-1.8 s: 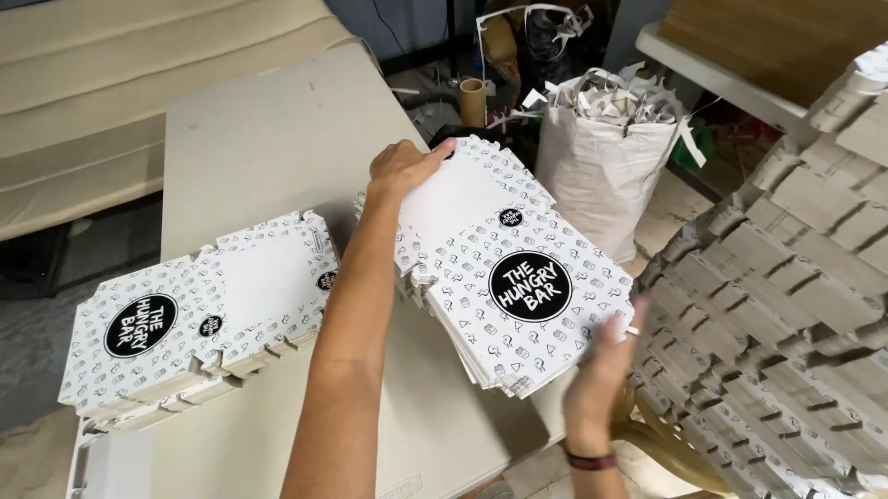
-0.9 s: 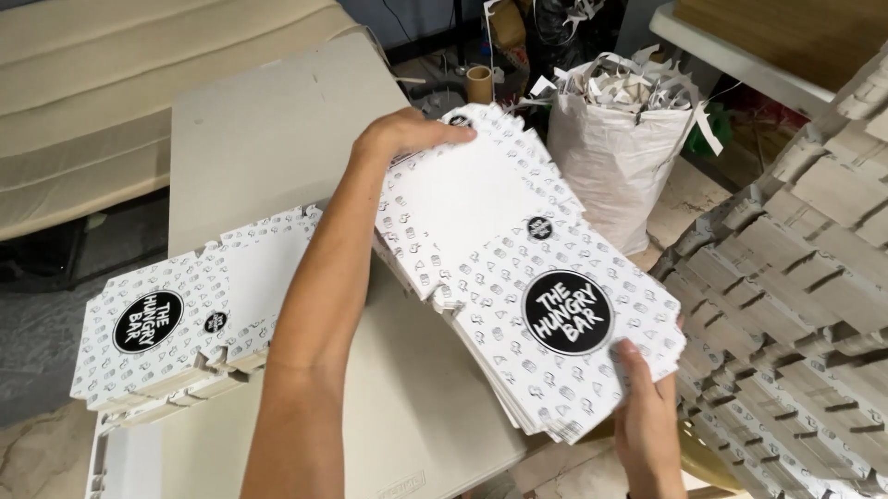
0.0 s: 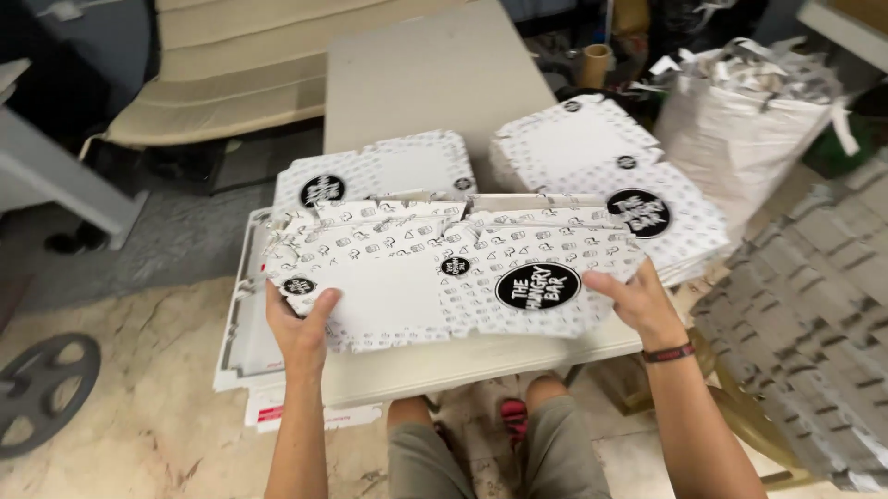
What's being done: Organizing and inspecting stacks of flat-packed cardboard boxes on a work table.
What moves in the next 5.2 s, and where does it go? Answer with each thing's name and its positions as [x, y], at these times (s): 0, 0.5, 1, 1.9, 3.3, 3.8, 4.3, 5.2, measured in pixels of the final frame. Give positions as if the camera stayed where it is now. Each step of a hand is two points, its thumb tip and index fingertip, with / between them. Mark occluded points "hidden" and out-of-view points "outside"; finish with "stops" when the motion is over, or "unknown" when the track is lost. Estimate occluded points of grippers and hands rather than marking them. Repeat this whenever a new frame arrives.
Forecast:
bundle of printed flat box blanks: [451, 274] [434, 284] [433, 274] [419, 278] [451, 487] outside outside outside
left hand: [341, 287]/[295, 256] [333, 314]/[262, 267] [334, 298]/[306, 257] [343, 302]/[309, 281] unknown
right hand: [585, 277]/[588, 231] [539, 278]/[590, 193] [550, 252]/[576, 273] [533, 259]/[556, 218] [440, 424]/[474, 425] [413, 490]/[463, 468] outside/[459, 478] outside

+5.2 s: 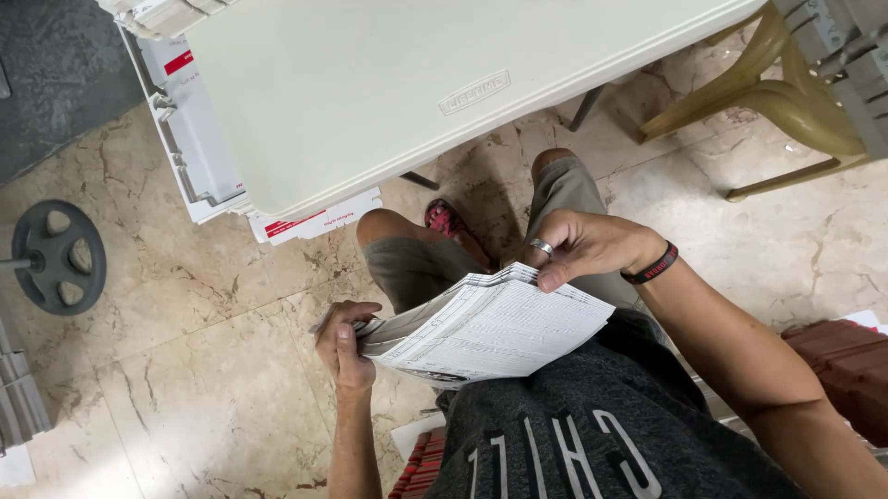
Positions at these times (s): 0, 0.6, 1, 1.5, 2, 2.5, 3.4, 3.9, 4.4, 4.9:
bundle of printed flat box blanks: [486, 326] [490, 310] [483, 316] [479, 318] [473, 317] [469, 319] [462, 326] [450, 324] stops
left hand: [339, 325]/[379, 308] [344, 328]/[385, 309] [344, 322]/[383, 303] [345, 324]/[383, 304] [344, 324]/[382, 305] [344, 318]/[382, 300] [344, 320]/[380, 300] [343, 308]/[378, 290] [340, 327]/[376, 302] [340, 331]/[376, 304]
right hand: [533, 287]/[538, 292] [528, 267]/[488, 235] [534, 288]/[501, 259] [525, 258]/[491, 245] [526, 282]/[497, 254] [524, 280]/[494, 262] [506, 260]/[475, 229] [505, 293]/[476, 263] stops

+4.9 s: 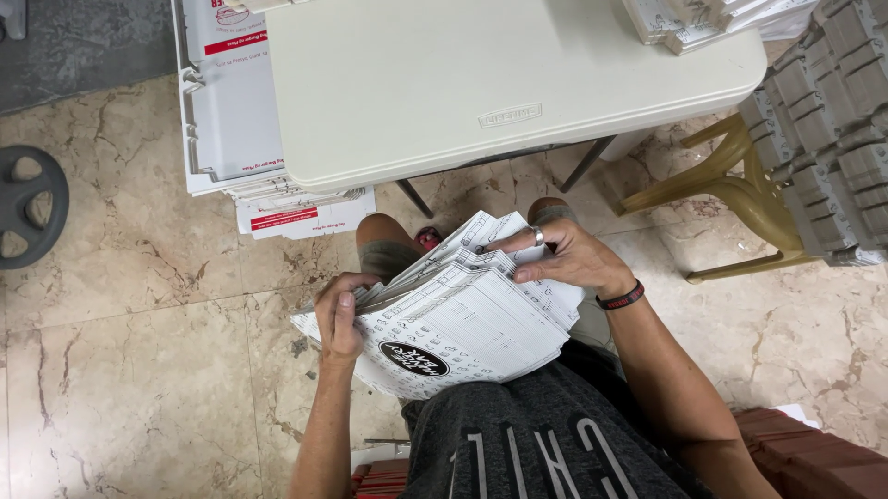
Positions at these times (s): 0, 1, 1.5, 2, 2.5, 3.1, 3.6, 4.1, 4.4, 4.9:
bundle of printed flat box blanks: [451, 308] [433, 299] [438, 313] [443, 301] [452, 301] [449, 297] stops
left hand: [345, 292]/[381, 279] [358, 277]/[390, 270] [351, 288]/[386, 273] [338, 297]/[378, 275] [342, 299]/[377, 278] [347, 289]/[382, 270] stops
right hand: [512, 281]/[493, 250] [517, 262]/[491, 245] [513, 292]/[497, 248] [505, 282]/[487, 246] [505, 280]/[489, 247] [509, 265]/[488, 244] [504, 280]/[490, 244] [505, 282]/[485, 252] [497, 281]/[482, 247] [496, 260]/[477, 252]

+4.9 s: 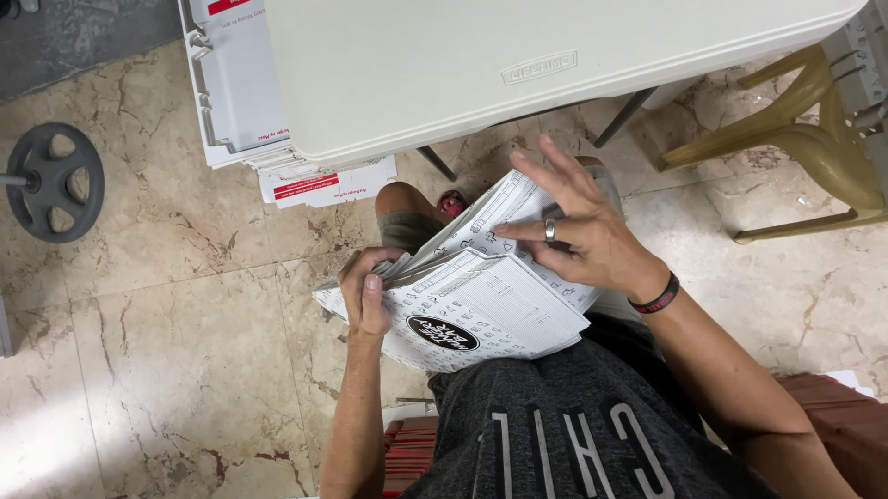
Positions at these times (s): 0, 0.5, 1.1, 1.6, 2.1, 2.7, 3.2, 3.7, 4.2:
bundle of printed flat box blanks: [469, 281] [468, 282] [470, 281] [467, 280] [463, 286] [451, 302] [453, 294] [467, 280] [467, 283]
left hand: [370, 275]/[403, 252] [369, 277]/[402, 254] [369, 277]/[404, 255] [373, 274]/[404, 251] [370, 274]/[403, 253] [381, 273]/[409, 255] [383, 258]/[410, 245] [394, 225]/[424, 224] [377, 248]/[410, 238]
right hand: [524, 245]/[501, 238] [522, 279]/[504, 239] [519, 265]/[504, 226] [516, 282]/[498, 246] [512, 253]/[495, 232] [513, 284]/[497, 252] [513, 248]/[501, 212] [519, 246]/[510, 221] [510, 250]/[501, 227]

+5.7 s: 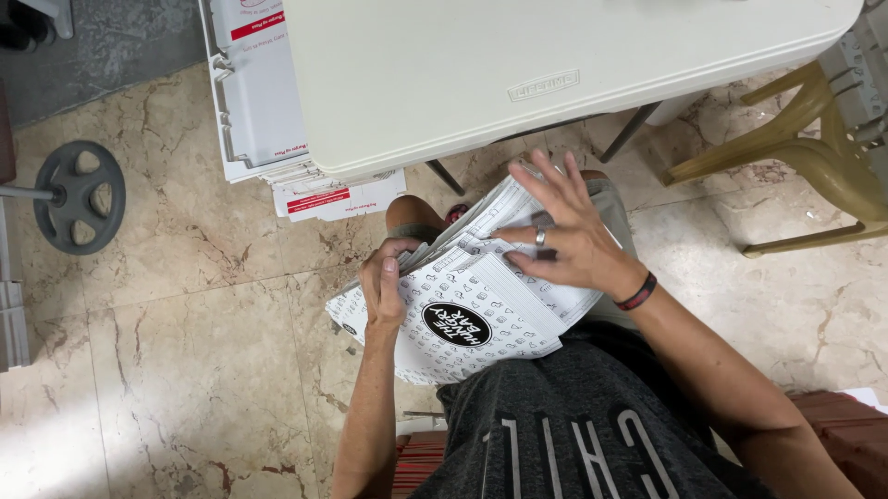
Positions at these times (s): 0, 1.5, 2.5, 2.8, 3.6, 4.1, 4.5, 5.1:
right hand: [506, 256]/[497, 240] [507, 264]/[495, 238] [506, 263]/[491, 255] [509, 273]/[494, 258] [503, 268]/[494, 254] [498, 289]/[487, 262] [500, 286]/[491, 263] [500, 279]/[492, 261]

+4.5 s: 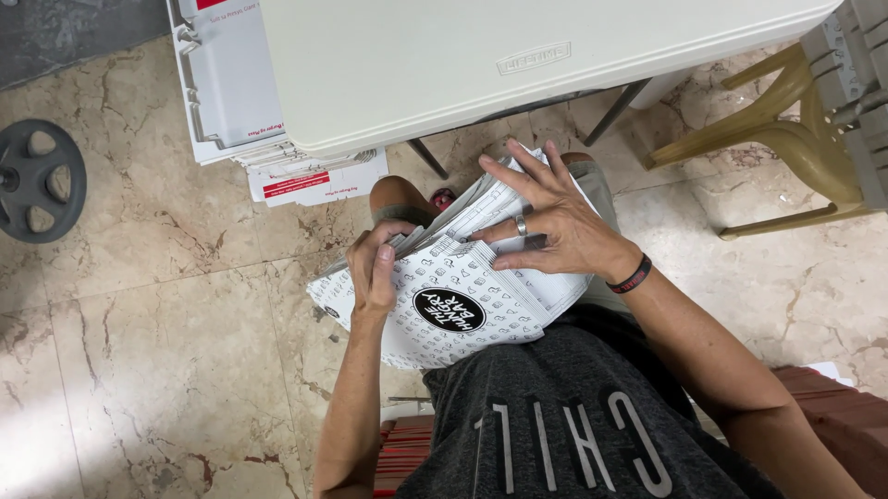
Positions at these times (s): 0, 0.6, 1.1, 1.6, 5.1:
bundle of printed flat box blanks: [458, 272] [459, 272] [460, 268] [459, 269] [483, 240]
right hand: [489, 270]/[480, 246] [489, 263]/[480, 245] [489, 262]/[478, 249] [489, 275]/[477, 248] [608, 215]/[628, 167]

